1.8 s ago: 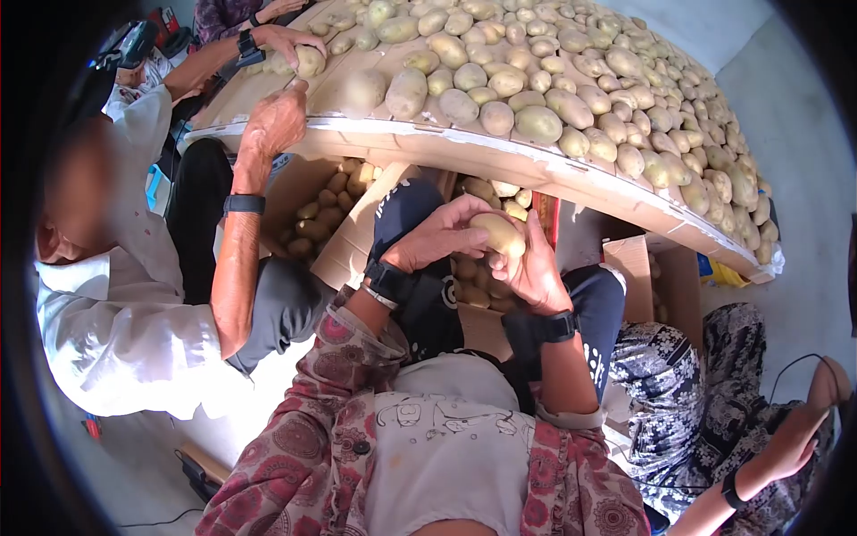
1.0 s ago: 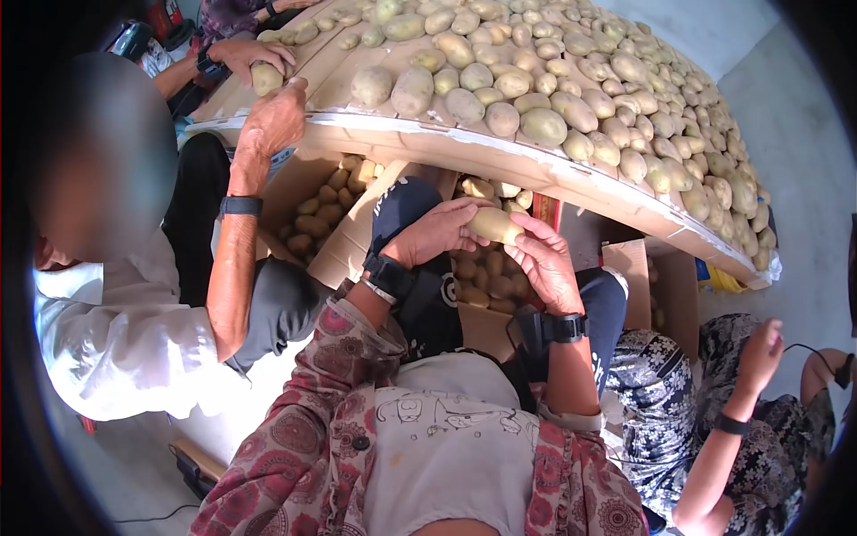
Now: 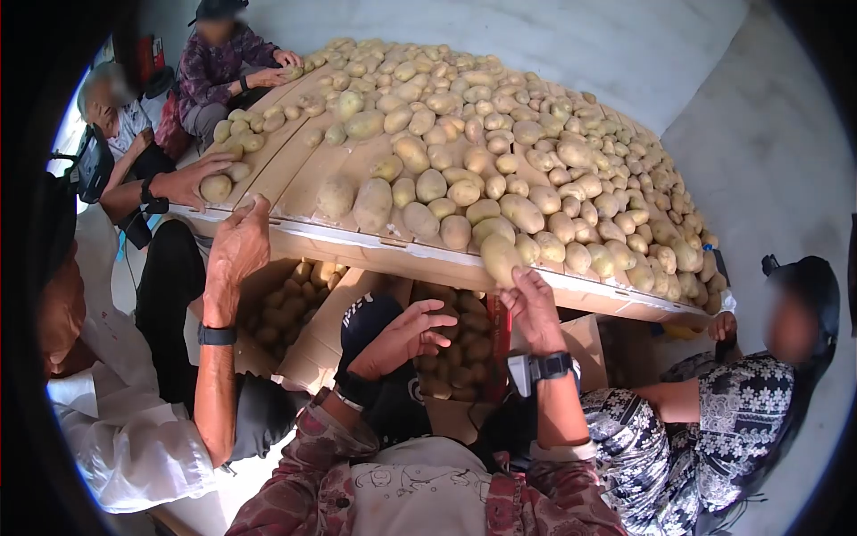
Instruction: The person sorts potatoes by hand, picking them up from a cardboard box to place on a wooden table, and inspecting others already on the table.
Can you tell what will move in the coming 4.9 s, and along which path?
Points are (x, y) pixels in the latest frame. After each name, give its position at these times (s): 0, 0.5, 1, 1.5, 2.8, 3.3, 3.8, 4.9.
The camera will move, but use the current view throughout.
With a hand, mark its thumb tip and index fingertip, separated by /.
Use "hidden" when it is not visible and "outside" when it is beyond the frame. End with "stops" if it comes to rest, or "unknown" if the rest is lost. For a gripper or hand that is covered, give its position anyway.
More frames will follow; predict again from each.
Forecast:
left hand: (425, 313)/(442, 306) (415, 301)/(437, 295) (401, 307)/(427, 300) (364, 297)/(389, 289) (441, 342)/(452, 337) (452, 360)/(456, 339) (455, 353)/(463, 325) (454, 367)/(454, 326)
right hand: (517, 270)/(513, 267) (562, 213)/(563, 208) (554, 314)/(549, 308) (493, 314)/(489, 310) (489, 321)/(475, 313) (511, 334)/(485, 327) (505, 359)/(501, 330) (484, 367)/(486, 333)

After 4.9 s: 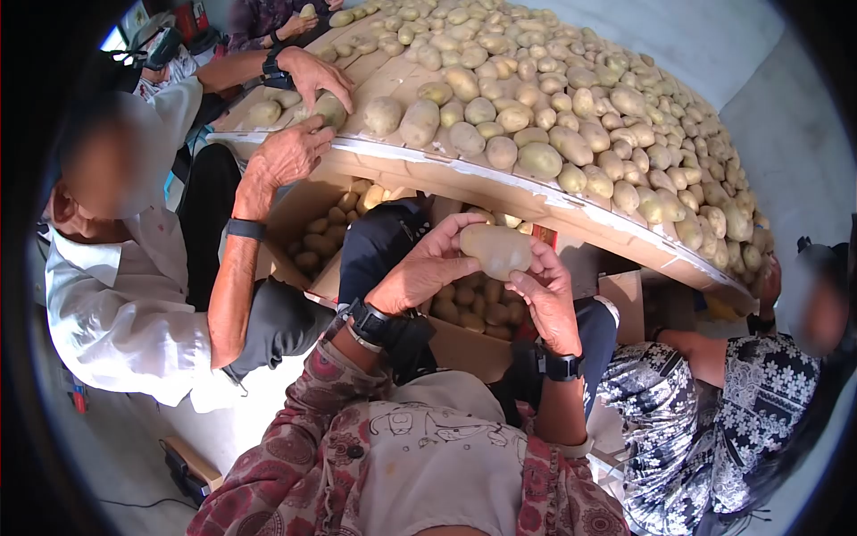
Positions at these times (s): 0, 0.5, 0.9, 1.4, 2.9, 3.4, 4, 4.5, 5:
large pale potato: (497, 251) (474, 254) (488, 245) (515, 83) (495, 84) stops
potato with dark patches: hidden hidden hidden hidden hidden (452, 261) (520, 239) (510, 231) (495, 232)
left hand: (479, 265)/(484, 223) (457, 242)/(469, 234) (424, 219)/(423, 196) (380, 204)/(382, 204) (397, 201)/(397, 195) (410, 204)/(411, 198) (501, 230)/(518, 230) (495, 243)/(504, 212) (488, 218)/(498, 216)
right hand: (512, 275)/(519, 240) (508, 260)/(510, 229) (499, 245)/(507, 225) (531, 85)/(544, 85) (498, 294)/(502, 287) (442, 267)/(442, 267) (560, 215)/(536, 212) (546, 213)/(517, 207) (512, 221)/(505, 215)

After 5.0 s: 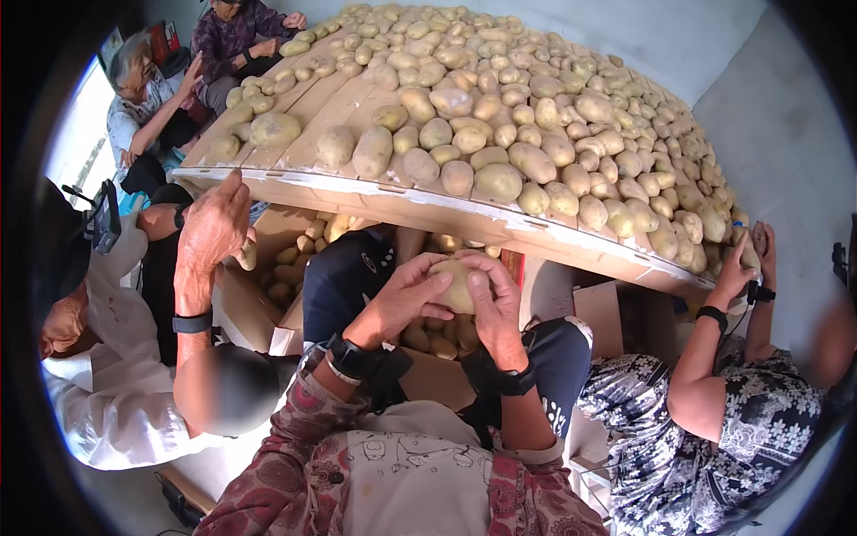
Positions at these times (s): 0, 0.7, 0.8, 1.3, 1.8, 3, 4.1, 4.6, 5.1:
potato with dark patches: (455, 285) (445, 243) (494, 186) hidden hidden hidden hidden hidden hidden
left hand: (447, 272)/(458, 264) (410, 252)/(412, 238) (378, 237)/(378, 223) (345, 231)/(346, 225) (344, 235)/(344, 229) (332, 237)/(340, 229) (446, 282)/(471, 295) (455, 283)/(466, 269) (447, 283)/(458, 268)
right hand: (473, 274)/(465, 265) (446, 266)/(455, 219) (487, 208)/(508, 173) (566, 138)/(576, 138) (550, 126)/(537, 129) (429, 294)/(424, 285) (513, 275)/(475, 272) (519, 287)/(490, 285) (497, 293)/(487, 276)

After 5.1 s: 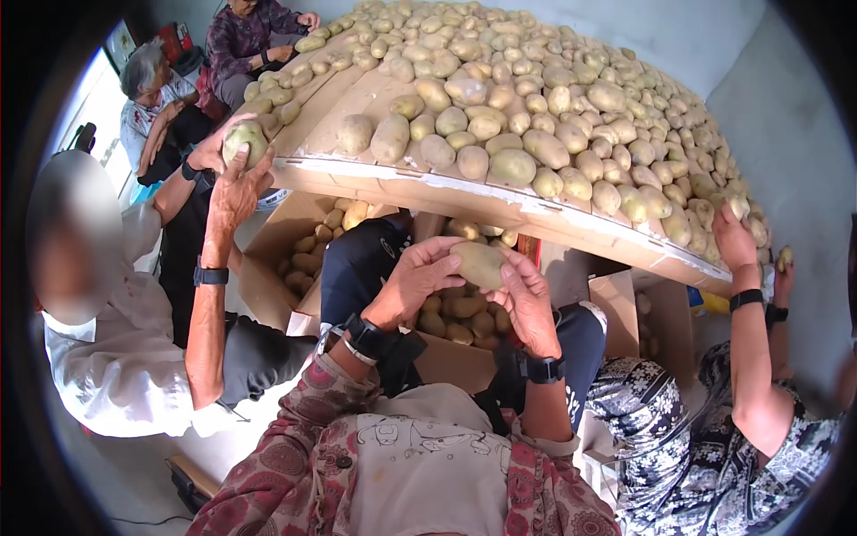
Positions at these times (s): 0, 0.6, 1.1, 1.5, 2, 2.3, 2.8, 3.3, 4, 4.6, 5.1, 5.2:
oblong tan potato: (479, 264) (451, 269) (539, 84) hidden hidden hidden hidden hidden hidden hidden hidden hidden
knobbly yellow potato: hidden hidden hidden hidden hidden hidden hidden (429, 311) (441, 289) stops
left hand: (455, 255)/(467, 242) (421, 251)/(425, 241) (355, 236)/(356, 235) (350, 228)/(351, 226) (356, 233)/(357, 232) (360, 230)/(360, 228) (355, 224)/(357, 221) (357, 235)/(358, 233) (424, 262)/(446, 269) (424, 263)/(444, 266) (420, 268)/(443, 276) (423, 269)/(445, 276)
right hand: (505, 266)/(495, 251) (460, 281)/(462, 269) (543, 86)/(542, 96) (520, 178)/(514, 178) (530, 279)/(529, 274) (503, 276)/(510, 266) (496, 276)/(502, 260) (428, 319)/(436, 314) (518, 262)/(473, 254) (480, 286)/(455, 279) (456, 300)/(456, 275) (459, 300)/(459, 273)

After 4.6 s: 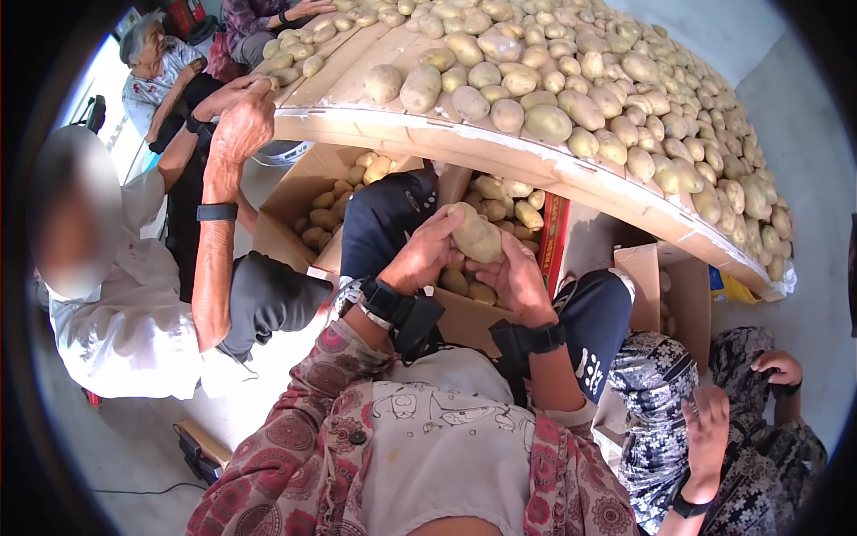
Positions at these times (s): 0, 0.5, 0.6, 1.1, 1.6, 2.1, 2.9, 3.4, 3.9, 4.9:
knobbly yellow potato: (474, 233) (472, 236) (475, 234) (477, 227) (471, 218) (569, 83) hidden hidden hidden hidden
left hand: (456, 206)/(476, 211) (450, 212)/(474, 223) (454, 214)/(476, 223) (455, 208)/(477, 210) (444, 210)/(452, 193) (391, 180)/(392, 178) (384, 181)/(385, 183) (385, 174)/(385, 172) (386, 171)/(387, 171) (464, 191)/(478, 219)
right hand: (514, 233)/(487, 227) (488, 249)/(488, 223) (490, 249)/(492, 220) (515, 225)/(500, 218) (488, 232)/(493, 204) (567, 94)/(582, 78) (539, 216)/(537, 216) (488, 273)/(486, 256) (494, 208)/(472, 219) (500, 218)/(491, 216)

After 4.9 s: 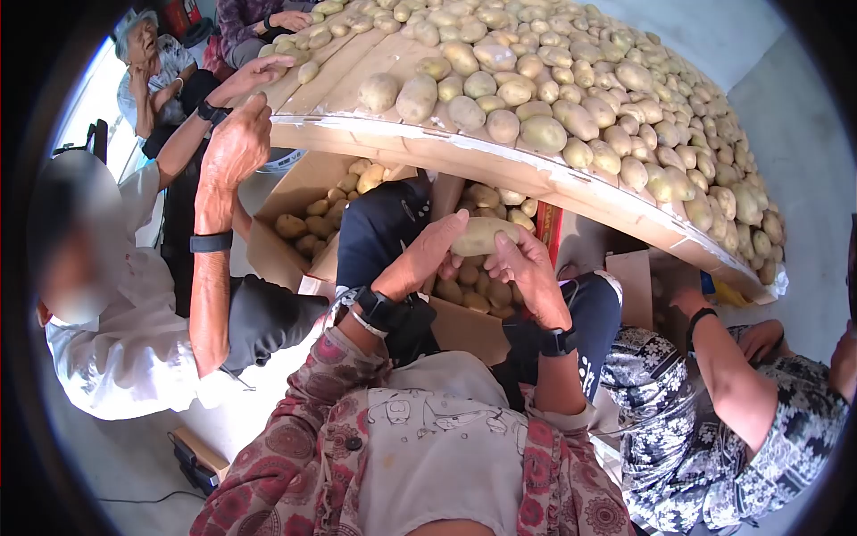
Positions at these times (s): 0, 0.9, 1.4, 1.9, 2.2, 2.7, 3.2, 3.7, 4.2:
greenish tan potato: (483, 236) (486, 221) (482, 230) (509, 215) (611, 76) hidden hidden hidden hidden
left hand: (464, 214)/(476, 239) (462, 228)/(469, 199) (468, 221)/(480, 216) (439, 221)/(440, 192) (381, 210)/(383, 200) (378, 203)/(384, 190) (361, 210)/(365, 199) (318, 215)/(325, 196) (336, 193)/(345, 174)
right hand: (498, 239)/(489, 235) (509, 247)/(511, 209) (493, 254)/(496, 218) (537, 221)/(526, 203) (619, 88)/(628, 77) (613, 147)/(607, 138) (520, 253)/(518, 245) (500, 275)/(496, 273) (496, 289)/(502, 287)

